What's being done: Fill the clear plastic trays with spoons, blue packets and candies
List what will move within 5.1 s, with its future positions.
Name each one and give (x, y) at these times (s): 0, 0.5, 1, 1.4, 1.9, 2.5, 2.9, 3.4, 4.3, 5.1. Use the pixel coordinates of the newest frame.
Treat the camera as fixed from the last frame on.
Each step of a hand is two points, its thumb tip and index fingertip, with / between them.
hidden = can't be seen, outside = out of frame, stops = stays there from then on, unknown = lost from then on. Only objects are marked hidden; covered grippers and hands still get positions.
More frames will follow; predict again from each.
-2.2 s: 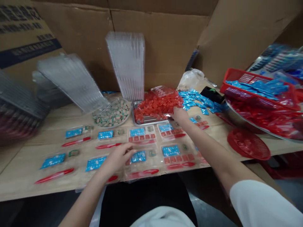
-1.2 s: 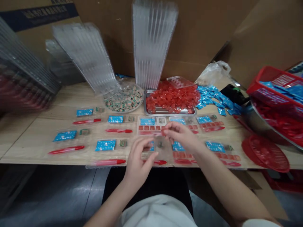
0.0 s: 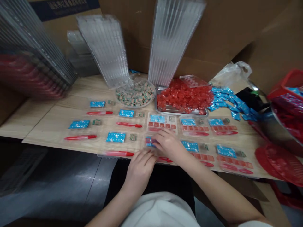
clear candy insert tray: (155, 145) (162, 143) (162, 145) (162, 143) (168, 144) (168, 145) (163, 142) stops
red candy: hidden hidden hidden (195, 107) (171, 137) (172, 140) (168, 146) (166, 153) (162, 139) (162, 139)
red candy: hidden hidden hidden hidden hidden hidden hidden hidden (188, 109) (168, 139)
left hand: (153, 161)/(159, 158) (153, 161)/(159, 158) (153, 160)/(160, 158) (153, 159)/(159, 158) (172, 138)/(170, 134) (172, 144)/(170, 137) (169, 147)/(166, 145) (164, 154)/(161, 149) (154, 158)/(159, 155) (155, 158)/(159, 156)
right hand: (153, 142)/(152, 141) (208, 111)/(207, 111) (202, 114)/(199, 114) (196, 109)/(193, 105) (176, 144)/(171, 136) (175, 143)/(173, 142) (174, 153)/(169, 146) (172, 153)/(166, 149) (190, 109)/(191, 108) (169, 140)/(167, 139)

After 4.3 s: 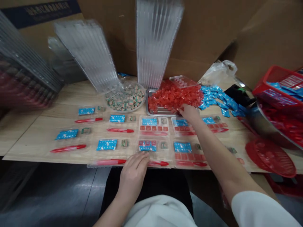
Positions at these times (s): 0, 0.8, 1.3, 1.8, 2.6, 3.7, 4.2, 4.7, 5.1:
clear candy insert tray: (153, 145) (153, 145) (153, 145) (154, 146) (156, 144) (168, 151) (156, 156) (159, 156) (151, 156)
red candy: (179, 110) (160, 142) (161, 142) (161, 142) (161, 142) hidden hidden hidden hidden
red candy: hidden hidden (172, 108) (167, 142) (170, 143) hidden hidden hidden hidden
left hand: (146, 163)/(151, 159) (146, 163)/(151, 161) (147, 162)/(151, 160) (147, 163)/(151, 161) (145, 162)/(150, 161) (159, 147)/(155, 146) (143, 160)/(144, 146) (158, 167)/(160, 152) (180, 172)/(189, 160)
right hand: (181, 109)/(182, 108) (161, 143)/(159, 142) (174, 110)/(173, 107) (167, 143)/(167, 141) (182, 139)/(174, 131) (189, 153)/(184, 142) (175, 156)/(174, 144) (206, 160)/(201, 151) (217, 160)/(214, 152)

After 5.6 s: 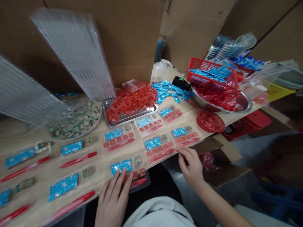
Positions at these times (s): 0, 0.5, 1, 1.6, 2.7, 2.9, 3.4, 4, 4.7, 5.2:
clear candy insert tray: (134, 175) (152, 172) (155, 160) (158, 150) (152, 158) (150, 159) (145, 164) (124, 157) stops
clear tray with spoon and packets: (129, 173) (145, 169) (158, 146) (155, 148) (148, 156) (146, 156) (142, 161) (122, 155) stops
clear tray with spoon and packets: (159, 148) (159, 148) (159, 148) (158, 153) (151, 162) (153, 160) (154, 155) (155, 151) (154, 155) (153, 155)
left hand: (122, 191)/(131, 175) (136, 188)/(148, 175) (165, 167)/(168, 151) (150, 164)/(140, 150) (141, 171)/(137, 156) (137, 169)/(134, 156) (130, 172)/(129, 158) (113, 172)/(107, 166) stops
right hand: (180, 156)/(176, 151) (175, 163)/(174, 166) (185, 154)/(182, 155) (176, 150)/(174, 144) (171, 144)/(170, 138) (172, 144)/(169, 139) (169, 146)/(166, 140) (165, 139)/(165, 136) (162, 141)/(163, 135) (161, 142)/(160, 142)

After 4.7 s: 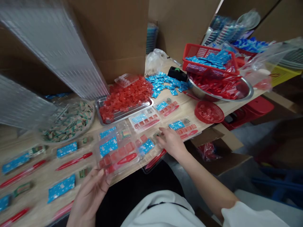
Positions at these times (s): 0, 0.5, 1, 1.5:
clear candy insert tray: (118, 155) (119, 155) (125, 161) (119, 160)
clear tray with spoon and packets: (117, 152) (119, 152) (125, 157) (119, 156)
left hand: (105, 171)/(101, 165) (107, 171)/(102, 166) (112, 176)/(107, 170) (107, 176)/(101, 170)
right hand: (159, 137)/(159, 130) (158, 138)/(157, 137) (158, 136)/(159, 131) (152, 137)/(155, 136)

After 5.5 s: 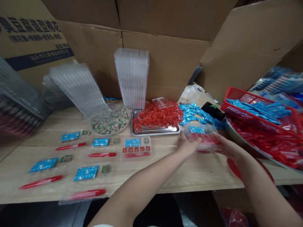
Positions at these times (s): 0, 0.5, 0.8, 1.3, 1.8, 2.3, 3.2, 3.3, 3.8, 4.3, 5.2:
clear tray with spoon and packets: (137, 148) (150, 154) (158, 155) (210, 132) stops
clear candy insert tray: hidden hidden hidden hidden hidden hidden (94, 113) (126, 153) (144, 145) (145, 147) (140, 166)
left hand: (201, 142)/(183, 130) (153, 170)/(155, 154) (146, 159)/(142, 146) (198, 135)/(198, 123) (109, 168)/(105, 153) (88, 139)/(89, 126) (80, 128)/(78, 115) (109, 150)/(115, 141) (135, 144)/(140, 136) (138, 145)/(141, 136) (144, 166)/(146, 160)
right hand: (214, 132)/(206, 137) (174, 159)/(172, 155) (172, 160)/(173, 150) unknown

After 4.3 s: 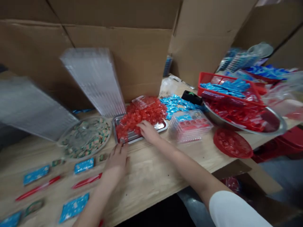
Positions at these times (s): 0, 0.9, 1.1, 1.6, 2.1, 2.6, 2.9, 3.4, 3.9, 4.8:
clear candy insert tray: (133, 158) (128, 188) (128, 188) (135, 182) (132, 177) (132, 179) (133, 179) stops
red candy: hidden (141, 174) (146, 183) (151, 173) (149, 171) (149, 171) (149, 171) (149, 171) (149, 171) hidden
red candy: hidden hidden hidden hidden hidden (141, 166) (143, 171) (142, 174) (142, 174) hidden
red candy: hidden hidden hidden hidden hidden hidden hidden (117, 144) (132, 171) (138, 169)
left hand: (125, 157)/(127, 145) (134, 182)/(135, 174) (141, 188)/(144, 186) (145, 201)/(148, 198) (143, 199)/(147, 197) (143, 200)/(147, 198) (143, 200)/(147, 196) (143, 199)/(146, 197) (129, 196)/(133, 187) (135, 171)/(136, 165)
right hand: (142, 129)/(137, 125) (143, 176)/(137, 165) (148, 182)/(147, 176) (150, 170)/(146, 172) (145, 148)/(143, 145) (143, 164)/(145, 164) (143, 174)/(141, 171) (125, 140)/(123, 140) (138, 148)/(137, 147) (138, 172)/(140, 171)

